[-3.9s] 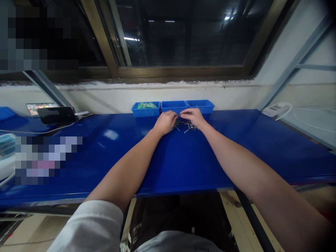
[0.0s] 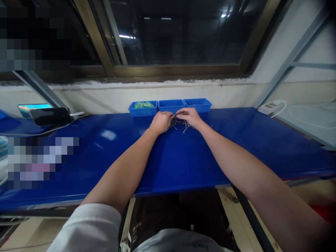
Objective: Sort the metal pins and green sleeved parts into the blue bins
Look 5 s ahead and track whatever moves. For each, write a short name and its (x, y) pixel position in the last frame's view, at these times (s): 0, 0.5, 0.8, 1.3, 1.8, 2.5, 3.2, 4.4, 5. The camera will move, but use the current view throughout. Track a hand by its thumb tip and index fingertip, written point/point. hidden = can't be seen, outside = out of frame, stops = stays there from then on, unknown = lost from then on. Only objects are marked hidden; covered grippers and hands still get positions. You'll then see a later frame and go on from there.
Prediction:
metal pin: (175, 115) (185, 103) hidden hidden hidden hidden hidden hidden hidden
left hand: (173, 117)/(173, 117) (172, 117)/(170, 111) (172, 118)/(170, 114) (174, 119)/(172, 117) (175, 124)/(173, 119) stops
right hand: (177, 116)/(175, 115) (187, 111)/(186, 103) (190, 114)/(193, 105) (184, 115)/(186, 108) (177, 121)/(176, 121) (176, 123)/(174, 122) (177, 122)/(174, 123) (178, 123)/(176, 122) (177, 125)/(178, 126)

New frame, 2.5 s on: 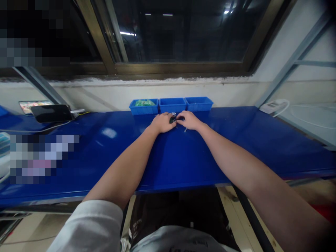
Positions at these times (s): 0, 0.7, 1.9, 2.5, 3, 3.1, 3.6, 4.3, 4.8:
metal pin: hidden hidden hidden (178, 123) (177, 116) (177, 114) (177, 111) hidden hidden
left hand: (175, 123)/(173, 119) (177, 122)/(173, 118) (178, 123)/(174, 118) (176, 124)/(174, 118) (175, 117)/(175, 119) (175, 116)/(176, 117) (175, 114)/(176, 115) (175, 121)/(172, 118) (174, 121)/(172, 118)
right hand: (177, 121)/(174, 120) (178, 120)/(175, 121) (178, 121)/(177, 121) (178, 124)/(179, 124) (178, 115)/(178, 119) (178, 113)/(179, 119) (178, 111)/(177, 111) (190, 113)/(194, 103) (177, 120)/(177, 113)

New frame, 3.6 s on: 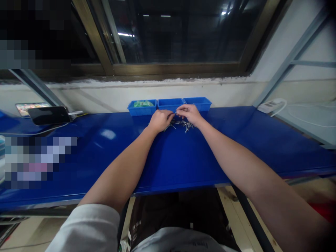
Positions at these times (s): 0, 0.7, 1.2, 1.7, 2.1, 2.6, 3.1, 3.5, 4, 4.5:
metal pin: hidden hidden hidden (175, 122) (174, 116) (173, 113) (175, 110) hidden hidden hidden
left hand: (174, 115)/(174, 116) (173, 122)/(171, 119) (173, 122)/(171, 119) (172, 122)/(170, 119) (173, 119)/(173, 115) (173, 116)/(171, 120) (173, 115)/(171, 112) (172, 116)/(169, 114) (175, 118)/(171, 116) (174, 123)/(172, 118)
right hand: (177, 112)/(176, 112) (189, 113)/(192, 104) (176, 120)/(175, 113) (175, 121)/(175, 122) (175, 116)/(175, 120) (174, 113)/(175, 115) (177, 108)/(176, 109) (191, 111)/(195, 101) (183, 113)/(184, 106) (175, 121)/(175, 122)

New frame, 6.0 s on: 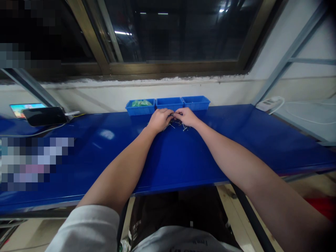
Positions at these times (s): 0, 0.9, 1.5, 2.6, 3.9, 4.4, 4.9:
metal pin: (174, 113) (173, 113) (181, 103) hidden hidden hidden hidden
left hand: (172, 116)/(174, 114) (171, 113)/(171, 115) (171, 114)/(169, 107) (169, 121)/(169, 119) (173, 116)/(173, 117) (172, 115)/(170, 114) (170, 117)/(168, 114)
right hand: (172, 115)/(173, 119) (172, 114)/(172, 114) (182, 106)/(181, 104) (177, 120)/(178, 114) (173, 113)/(175, 117) (174, 112)/(174, 111) (190, 110)/(192, 102)

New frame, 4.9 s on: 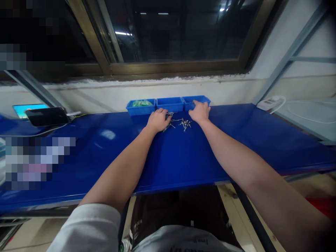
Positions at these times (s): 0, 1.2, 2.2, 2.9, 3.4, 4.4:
right hand: (191, 110)/(192, 102) (174, 121)/(174, 119) (175, 114)/(174, 114) (177, 111)/(176, 103) (176, 115)/(179, 101) (173, 119)/(174, 121)

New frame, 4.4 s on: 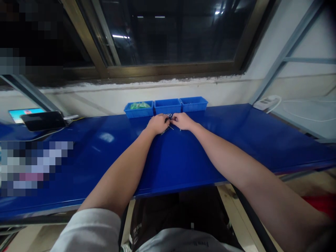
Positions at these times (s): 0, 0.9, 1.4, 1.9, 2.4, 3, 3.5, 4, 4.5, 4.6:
metal pin: hidden (171, 115) (170, 115) (170, 116) (172, 113) (174, 107) hidden hidden hidden hidden
left hand: (169, 120)/(168, 121) (168, 120)/(168, 120) (168, 118)/(168, 115) (168, 117)/(173, 115) (167, 114)/(167, 115) (168, 114)/(168, 109) (167, 116)/(166, 111) (172, 118)/(168, 117) (172, 122)/(169, 121) (172, 122)/(169, 121)
right hand: (171, 121)/(173, 122) (171, 110)/(177, 118) (174, 113)/(170, 116) (170, 118)/(171, 102) (172, 112)/(175, 114) (175, 110)/(173, 108) (180, 114)/(182, 101) (178, 115)/(179, 108) (173, 121)/(175, 121) (173, 121)/(175, 122)

